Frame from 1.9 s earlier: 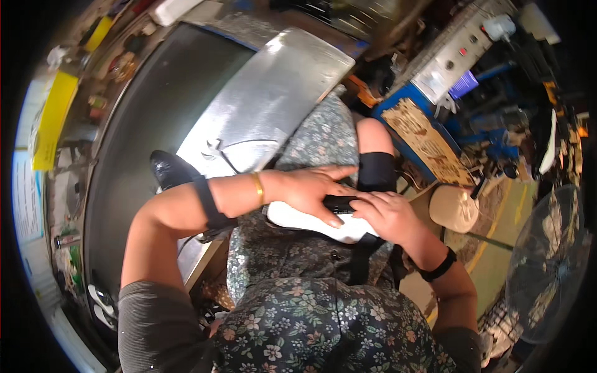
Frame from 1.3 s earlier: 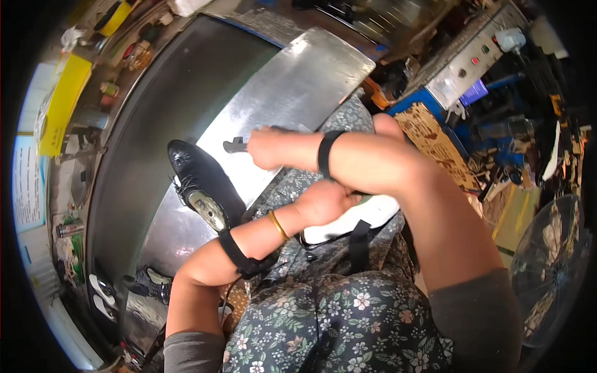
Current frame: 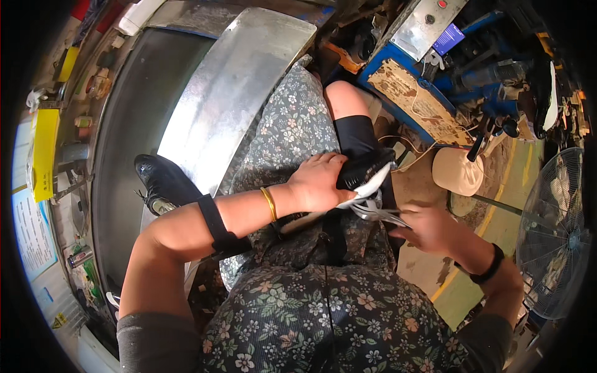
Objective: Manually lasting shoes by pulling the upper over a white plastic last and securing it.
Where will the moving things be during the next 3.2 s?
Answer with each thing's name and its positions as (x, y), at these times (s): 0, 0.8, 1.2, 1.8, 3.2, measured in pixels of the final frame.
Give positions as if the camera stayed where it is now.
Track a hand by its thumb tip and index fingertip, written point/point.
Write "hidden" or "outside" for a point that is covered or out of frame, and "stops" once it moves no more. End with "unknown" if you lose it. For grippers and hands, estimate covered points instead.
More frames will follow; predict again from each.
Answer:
black patent shoe on last with white insole: (343, 193) (325, 191) (325, 189) (319, 171) (195, 128)
metal lasting pliers: (378, 213) (376, 159) (299, 73) (240, 92) (240, 92)
left hand: (352, 195)/(340, 156) (347, 187)/(331, 157) (347, 189)/(337, 165) (262, 184)/(267, 142) (237, 184)/(215, 153)
right hand: (394, 232)/(407, 222) (377, 181)/(388, 193) (301, 97)/(318, 96) (355, 137)/(356, 146) (515, 64)/(522, 51)

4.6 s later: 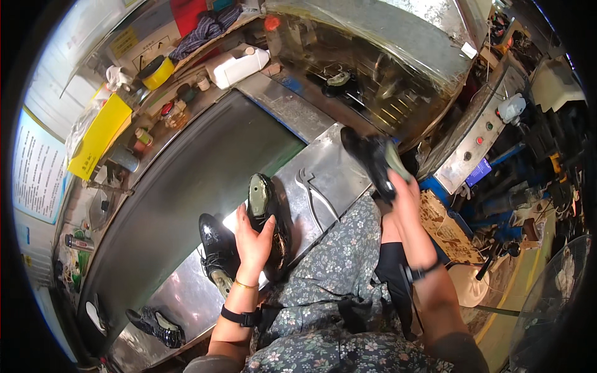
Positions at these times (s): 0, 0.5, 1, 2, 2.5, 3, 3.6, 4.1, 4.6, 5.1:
black patent shoe on last with white insole: (268, 224) (321, 232) (552, 206) (543, 184) hidden hidden (541, 242) stops
black patent shoe on last with white insole: (373, 160) (339, 94) stops
glossy textured black shoe on last: (157, 326) (157, 326) (157, 326) (157, 326) (157, 326) (161, 323) (345, 260) (367, 274) (360, 263) (350, 268)
left hand: (271, 220)/(247, 205) (306, 223)/(296, 210) (334, 275)/(336, 260) (339, 284)/(340, 269) (153, 307)/(146, 307) (142, 305)/(144, 307) (317, 298)/(322, 283) (377, 215)/(386, 224) (377, 234)/(377, 210) (362, 241)/(363, 218)
right hand: (393, 177)/(394, 170) (331, 254)/(337, 221) (541, 231)/(560, 212) (531, 206)/(542, 191) unknown

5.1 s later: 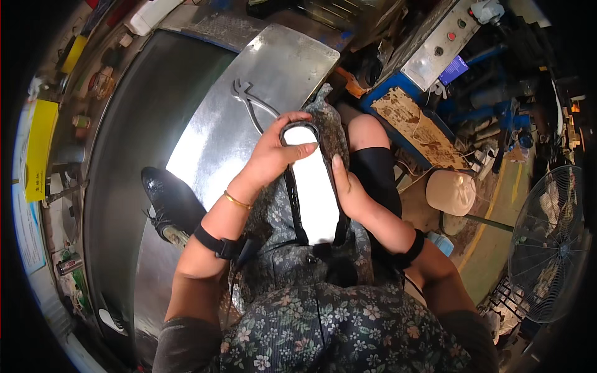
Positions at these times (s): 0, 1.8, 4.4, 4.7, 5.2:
black patent shoe on last with white insole: (567, 145) (567, 145) (343, 51) outside outside
glossy textured black shoe on last: (312, 185) (297, 175) (208, 130) (246, 132) (550, 121)
left hand: (318, 147)/(314, 118) (265, 107)/(290, 113) (235, 131)/(194, 113) (232, 115)/(230, 115) (283, 184)/(281, 163)
right hand: (332, 159)/(318, 171) (336, 112)/(324, 131) (369, 66)/(373, 62) (278, 159)/(274, 118) (533, 139)/(554, 122)

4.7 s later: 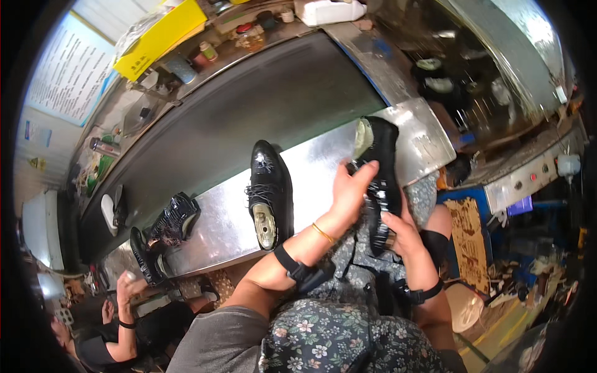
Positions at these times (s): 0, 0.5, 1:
glossy textured black shoe on last: (378, 182) (564, 271) (566, 261)
left hand: (373, 162)/(362, 156) (368, 232)/(375, 215) (385, 246)/(389, 232)
right hand: (383, 214)/(393, 180) (546, 282)/(567, 273) (552, 268)/(566, 260)

